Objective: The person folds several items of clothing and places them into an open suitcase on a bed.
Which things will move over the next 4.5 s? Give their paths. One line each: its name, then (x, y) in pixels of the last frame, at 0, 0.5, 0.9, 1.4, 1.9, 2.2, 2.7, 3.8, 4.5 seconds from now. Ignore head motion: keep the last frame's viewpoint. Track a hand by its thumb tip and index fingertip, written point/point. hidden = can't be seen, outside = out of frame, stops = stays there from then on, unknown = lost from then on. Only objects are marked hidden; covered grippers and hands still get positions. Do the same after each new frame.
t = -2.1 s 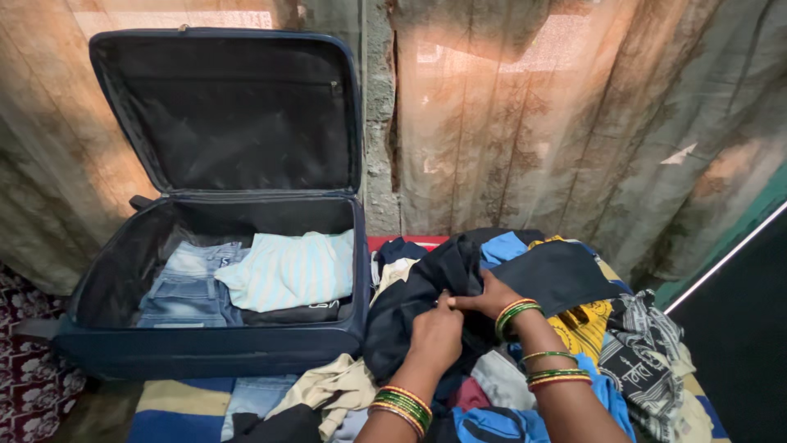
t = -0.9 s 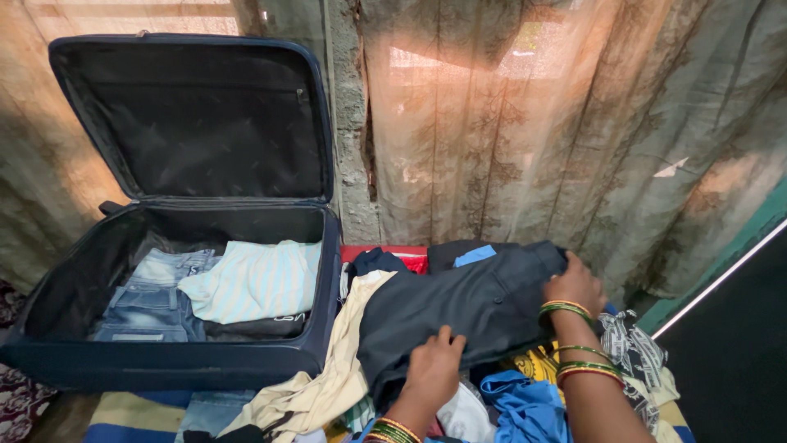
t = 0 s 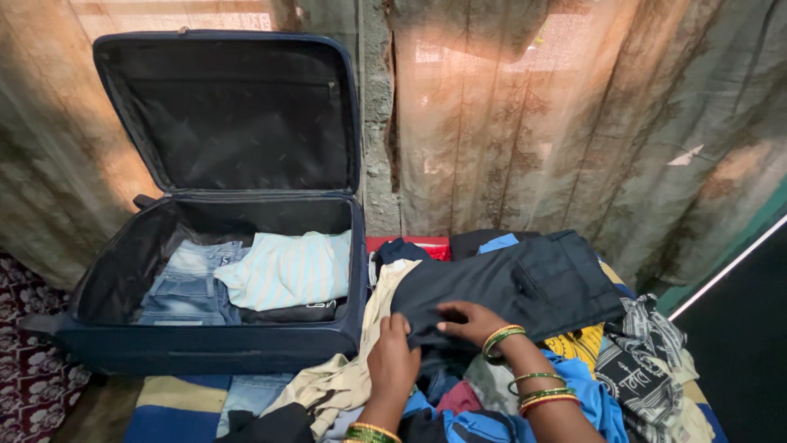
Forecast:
dark navy trousers: (498, 295) (502, 281) (498, 271) (490, 281) (475, 295) (478, 295) (486, 286) (437, 278) (422, 296)
left hand: (416, 349)/(405, 329) (400, 280)/(400, 281) (396, 267)/(418, 283) (410, 255)/(408, 249) (388, 302)/(382, 290) (393, 317)/(393, 323) (396, 284)/(382, 277) (335, 240)/(333, 219) (381, 297)/(363, 272)
right hand: (439, 329)/(436, 309) (444, 285)/(425, 267) (442, 281)/(425, 267) (416, 318)/(400, 309) (415, 327)/(401, 306) (398, 335)/(404, 313) (433, 315)/(427, 294) (452, 324)/(450, 297) (513, 307)/(526, 300)

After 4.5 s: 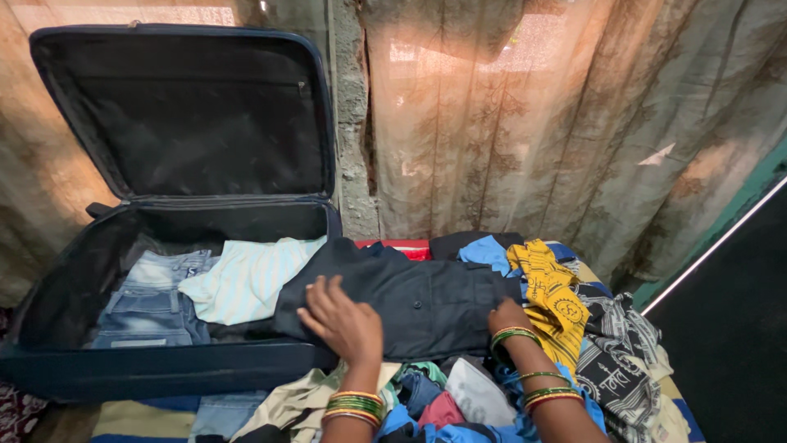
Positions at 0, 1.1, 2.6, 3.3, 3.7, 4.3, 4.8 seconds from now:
dark navy trousers: (400, 302) (392, 300) (370, 301) (359, 298) (347, 295) (339, 296) (341, 287)
left hand: (356, 305)/(337, 280) (434, 313)/(438, 297) (437, 285)/(430, 288) (418, 277)/(416, 285) (414, 267)/(408, 268) (394, 256)/(390, 266) (403, 265)/(386, 266)
right hand: (491, 308)/(504, 301) (516, 300)/(520, 295) (469, 273)/(459, 282) (444, 286)/(451, 273) (428, 276)/(439, 265) (412, 265)/(426, 262) (407, 272)/(417, 257)

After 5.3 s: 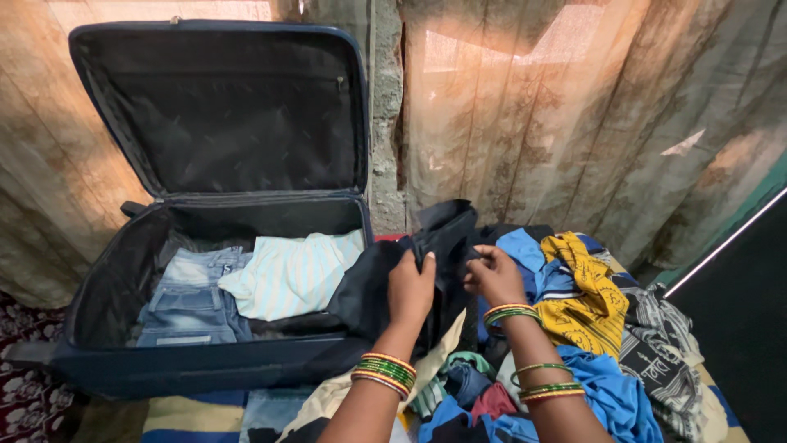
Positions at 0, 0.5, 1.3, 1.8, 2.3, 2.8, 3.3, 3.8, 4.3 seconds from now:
dark navy trousers: (393, 277) (426, 275) (388, 283) (430, 267) (439, 239) (468, 224) (501, 295) (502, 305) (510, 301)
left hand: (431, 252)/(419, 256) (420, 241)/(410, 241) (459, 258)/(434, 245) (451, 210)/(441, 208) (397, 178)/(380, 171) (380, 205)/(369, 202) (420, 307)/(393, 304) (426, 320)/(392, 335) (421, 315)/(394, 322)
right hand: (470, 262)/(474, 250) (505, 246)/(502, 240) (458, 247)/(450, 237) (455, 264)/(472, 227) (478, 272)/(488, 258) (563, 249)/(560, 221) (563, 336)/(555, 315) (587, 292)/(617, 279) (608, 285)/(628, 275)

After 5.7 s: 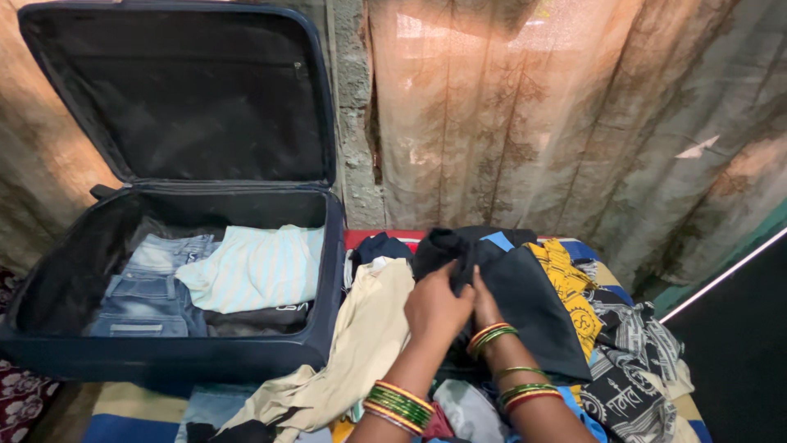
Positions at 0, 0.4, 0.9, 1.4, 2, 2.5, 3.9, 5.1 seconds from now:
dark navy trousers: (510, 302) (483, 285) (515, 311) (519, 309) (495, 304) (462, 297) (424, 298) (313, 268)
left hand: (471, 285)/(455, 261) (533, 325)/(510, 275) (508, 276)/(508, 261) (515, 276)/(503, 263) (522, 287)/(490, 275) (445, 280)/(440, 282) (414, 300)/(372, 198) (217, 224)/(253, 223)
right hand: (475, 265)/(446, 272) (527, 252)/(502, 263) (537, 278)/(555, 266) (539, 293)/(568, 281) (503, 303)/(503, 270) (486, 289)/(478, 266) (460, 290)/(442, 252) (404, 274)/(367, 263)

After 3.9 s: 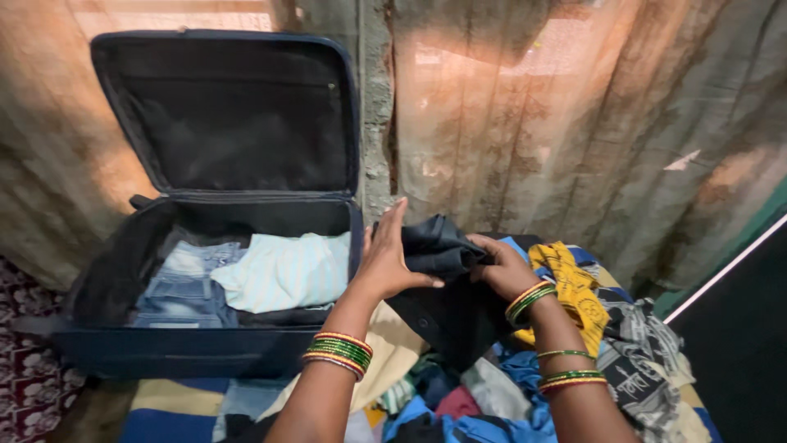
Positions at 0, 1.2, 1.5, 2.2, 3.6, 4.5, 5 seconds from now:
dark navy trousers: (445, 283) (327, 258) (317, 288) (289, 289) (213, 296) (191, 291) (195, 299)
left hand: (438, 283)/(400, 198) (278, 217)/(298, 221) (288, 247)/(282, 240) (251, 250)/(241, 241) (191, 288)/(182, 269) (175, 319)/(199, 259) (197, 317)/(204, 276)
right hand: (475, 277)/(457, 246) (426, 265)/(392, 257) (411, 256)/(378, 269) (363, 271)/(357, 268) (261, 301)/(295, 280) (226, 324)/(243, 266) (217, 298)/(253, 275)

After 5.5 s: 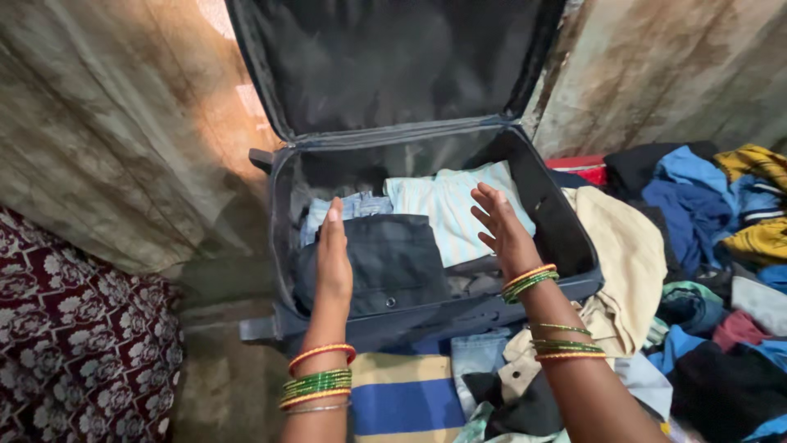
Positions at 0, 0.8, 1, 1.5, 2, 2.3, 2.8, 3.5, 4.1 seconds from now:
left hand: (330, 216)/(337, 198) (483, 218)/(474, 188) (552, 214)/(540, 187) (643, 193)/(631, 178) (679, 199)/(670, 189) (698, 199)/(681, 194) (631, 190)/(619, 198) (623, 205)/(616, 211) (628, 207)/(626, 211)
right hand: (504, 196)/(480, 187) (746, 190)/(675, 173) outside/(728, 176) outside/(773, 189) outside (780, 204)/(734, 204) (677, 226)/(661, 228) (651, 218)/(643, 231) (668, 220)/(654, 216)

